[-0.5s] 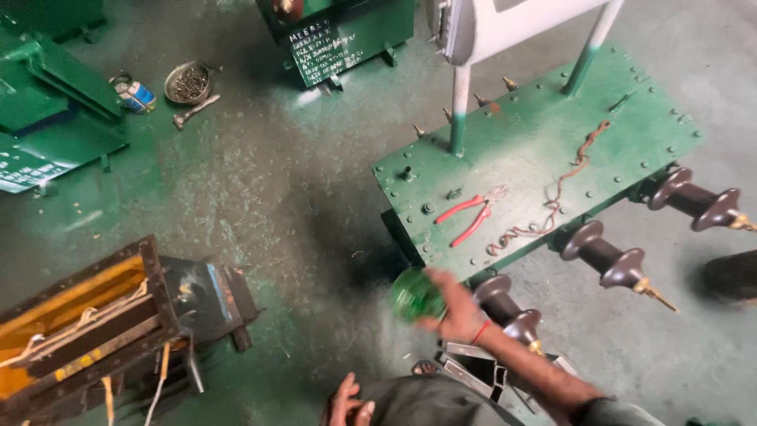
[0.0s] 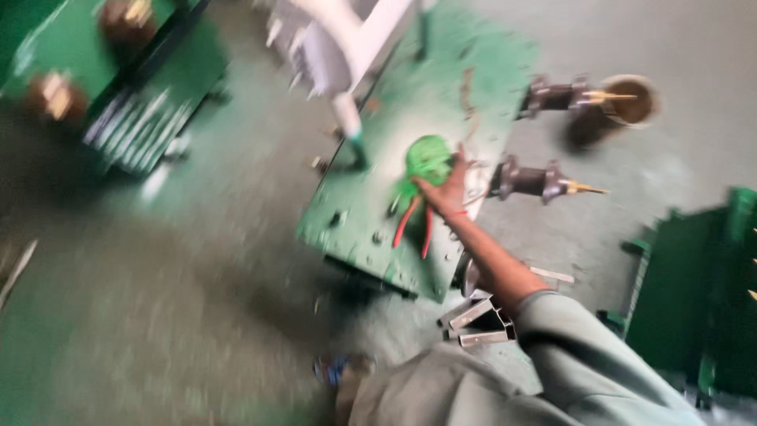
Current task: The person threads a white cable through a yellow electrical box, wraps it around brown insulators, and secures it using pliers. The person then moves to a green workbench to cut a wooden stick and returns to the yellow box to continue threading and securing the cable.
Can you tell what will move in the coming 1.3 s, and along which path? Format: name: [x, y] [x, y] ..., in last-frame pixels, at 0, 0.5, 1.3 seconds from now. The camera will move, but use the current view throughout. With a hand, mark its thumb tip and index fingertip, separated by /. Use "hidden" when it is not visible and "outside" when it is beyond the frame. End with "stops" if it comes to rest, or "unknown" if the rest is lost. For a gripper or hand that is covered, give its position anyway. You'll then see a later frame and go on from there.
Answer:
green plastic container: [429, 160] [400, 155] hidden
right hand: [405, 173]/[461, 130] [389, 182]/[427, 156] [28, 172]/[20, 171]

